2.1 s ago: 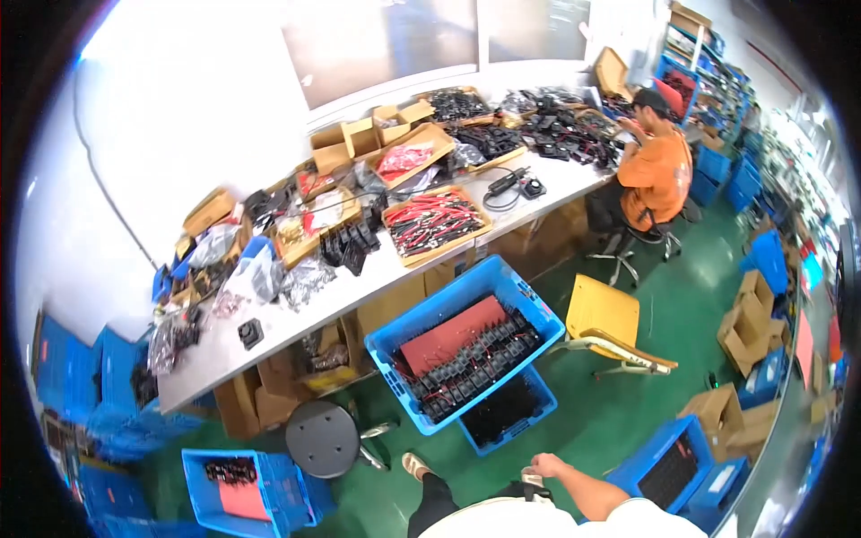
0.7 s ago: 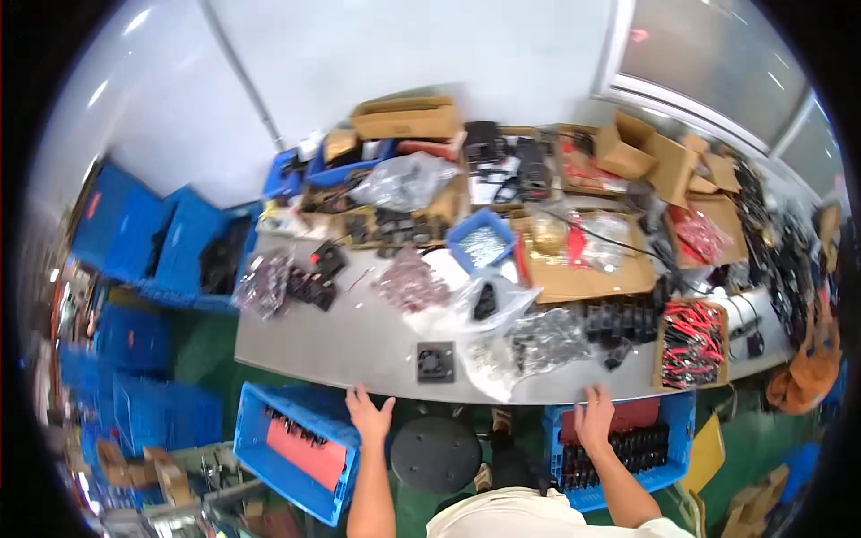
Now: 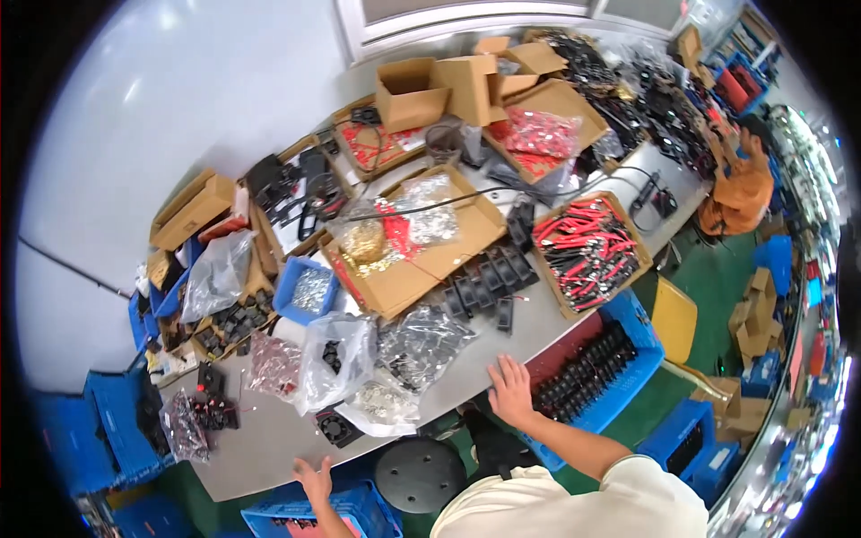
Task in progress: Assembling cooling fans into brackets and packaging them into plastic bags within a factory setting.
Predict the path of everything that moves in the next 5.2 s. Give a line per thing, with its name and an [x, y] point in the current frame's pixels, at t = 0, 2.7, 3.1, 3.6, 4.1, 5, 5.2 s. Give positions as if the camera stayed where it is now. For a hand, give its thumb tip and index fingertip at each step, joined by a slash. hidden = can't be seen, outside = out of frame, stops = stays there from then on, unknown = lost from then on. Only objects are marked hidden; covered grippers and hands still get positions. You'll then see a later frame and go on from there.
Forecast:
right hand: [494, 390]/[492, 366] [623, 524]/[621, 522] [618, 516]/[614, 517] [691, 457]/[688, 457] [726, 404]/[723, 408] [739, 309]/[736, 309] [733, 306]/[729, 307]

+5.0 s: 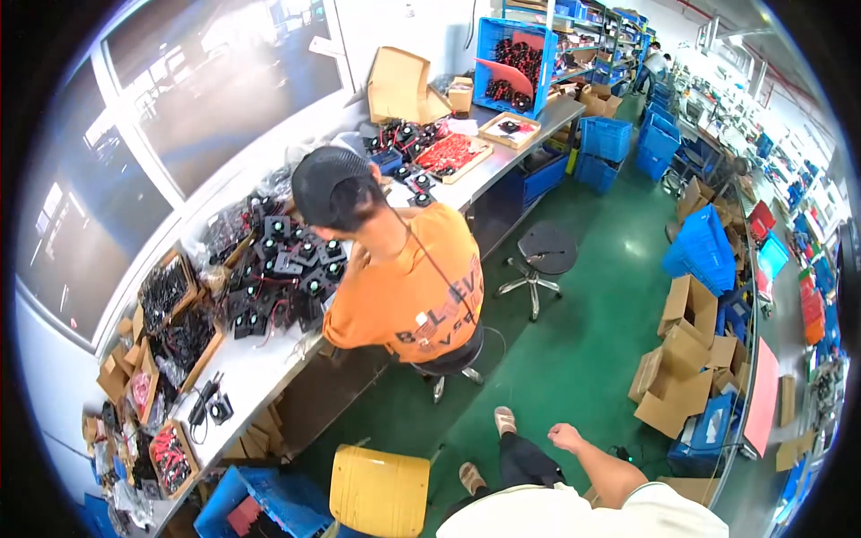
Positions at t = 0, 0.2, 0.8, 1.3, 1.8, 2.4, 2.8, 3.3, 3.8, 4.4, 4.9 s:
left hand: outside [443, 509]/[451, 502] [433, 482]/[429, 481] [335, 439]/[332, 436] [286, 381]/[258, 369] [284, 376]/[270, 369] [208, 335]/[201, 334] [277, 392]/[248, 374] [276, 401]/[248, 391] [271, 408]/[247, 395] [267, 396]/[244, 382]
right hand: [547, 436]/[548, 434] [532, 436]/[532, 435] [537, 384]/[542, 386] [421, 390]/[417, 391] [251, 276]/[248, 277] [258, 215]/[260, 218] [248, 239]/[250, 240] [301, 164]/[309, 151] [299, 177]/[306, 163] [312, 155]/[314, 151] [319, 167]/[327, 159]

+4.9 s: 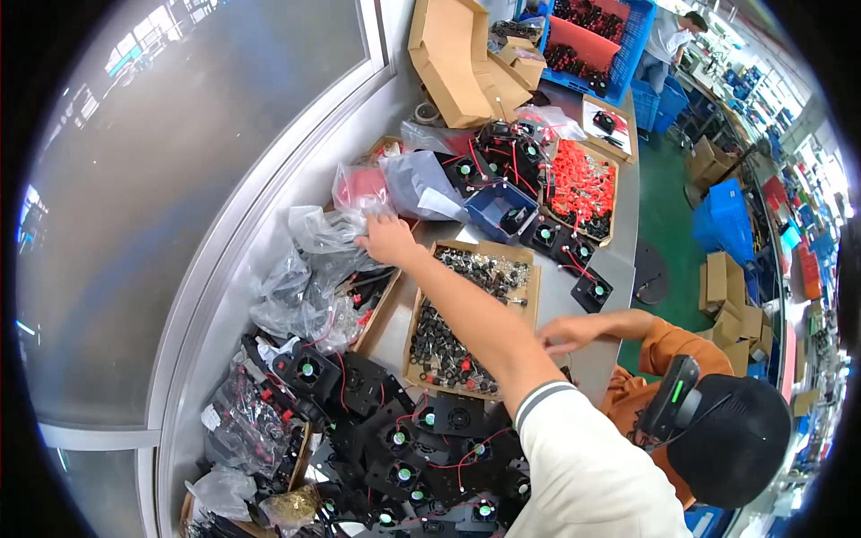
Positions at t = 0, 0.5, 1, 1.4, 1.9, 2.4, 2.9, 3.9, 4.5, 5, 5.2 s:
crumpled clear plastic bag: [327, 230] [348, 237] [327, 244] [327, 244] [327, 244] [327, 244] [327, 244] hidden hidden hidden hidden
black fan in bracket: [307, 371] [307, 371] [316, 361] [293, 386] [299, 377] [291, 383] [299, 509] hidden hidden hidden hidden
left hand: outside outside outside outside outside outside [438, 536]/[400, 534] [647, 526]/[648, 523] outside outside outside
right hand: [360, 238]/[369, 217] [371, 275]/[377, 246] [340, 382]/[316, 355] [315, 435]/[294, 416] [324, 376]/[320, 361] [316, 377]/[311, 352] outside [510, 528]/outside outside outside outside

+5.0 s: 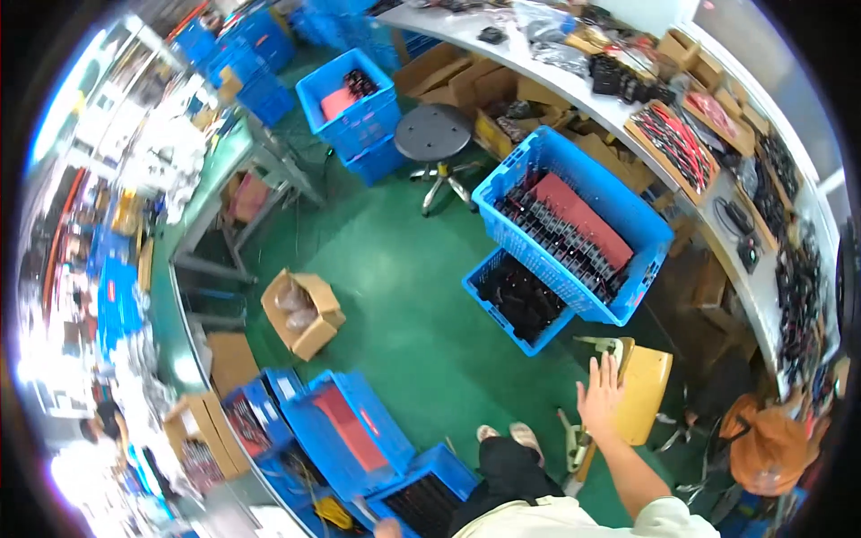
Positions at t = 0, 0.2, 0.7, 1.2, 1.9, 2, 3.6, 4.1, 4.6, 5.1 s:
translucent plastic bag of small black parts: [541, 20] [541, 20] [541, 20] [541, 20] [555, 39] [554, 44] [549, 14] [552, 26] stops
left hand: [391, 524]/[390, 527] [399, 490]/[399, 490] [344, 268]/[345, 271] [352, 173]/[353, 175] [499, 46]/[497, 43] [502, 45]/[500, 44] [345, 61]/[353, 61] [477, 43]/[492, 43] [472, 23]/[481, 27] [422, 113]/[423, 113]
right hand: [582, 386]/[597, 360] [588, 393]/[601, 376] [567, 349]/[589, 338] [520, 169]/[536, 164] [553, 45]/[553, 47] [553, 44]/[554, 47] [562, 13]/[565, 12] [553, 23]/[555, 25] [547, 29]/[554, 25] [621, 110]/[630, 110]

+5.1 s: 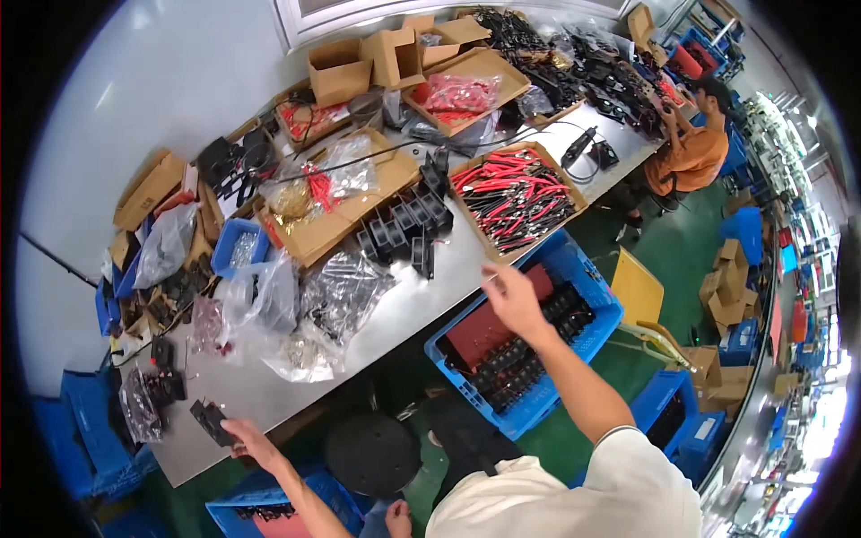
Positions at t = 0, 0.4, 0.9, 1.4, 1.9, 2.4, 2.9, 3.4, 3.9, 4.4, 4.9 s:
left hand: [372, 495]/[369, 493] [391, 440]/[398, 435] [419, 136]/[413, 126] [420, 153]/[418, 153] [412, 167]/[407, 162] [440, 276]/[437, 262] [426, 134]/[416, 127] [430, 143]/[424, 137] [381, 347]/[375, 339] [379, 497]/[373, 494] [429, 520]/[425, 517]
right hand: [482, 281]/[480, 264] [485, 130]/[492, 136] [484, 117]/[486, 121] [480, 145]/[477, 141] [473, 126]/[472, 133] [456, 141]/[449, 136] [480, 118]/[482, 124] [494, 120]/[490, 125] [464, 120]/[461, 117] [255, 346]/[250, 334] [388, 528]/[380, 529]

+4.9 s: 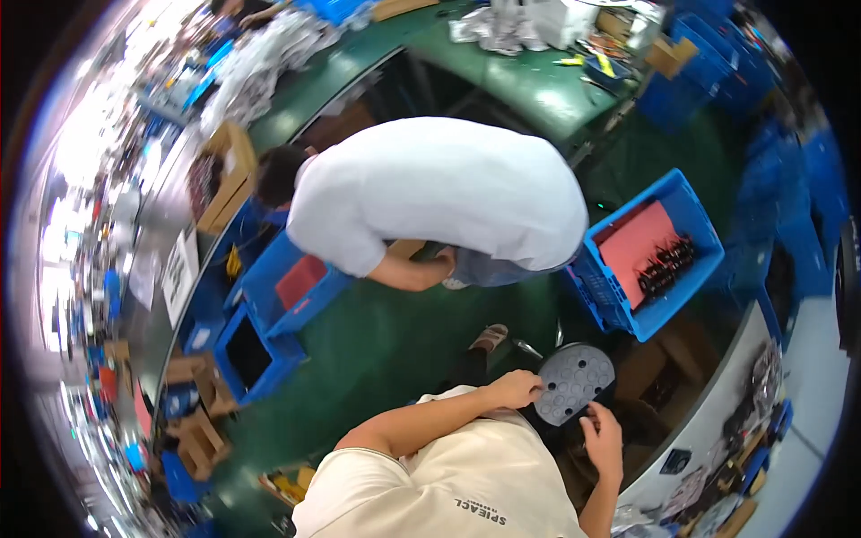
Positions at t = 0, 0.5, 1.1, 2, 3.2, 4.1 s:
left hand: [538, 396]/[540, 389] [493, 394]/[494, 384] [414, 359]/[419, 351] [332, 335]/[336, 335] [332, 344]/[335, 345] [344, 344]/[347, 345]
right hand: [587, 420]/[593, 406] [573, 389]/[578, 374] [519, 391]/[519, 392] [455, 359]/[462, 359] [415, 334]/[419, 335] [420, 339]/[427, 339]

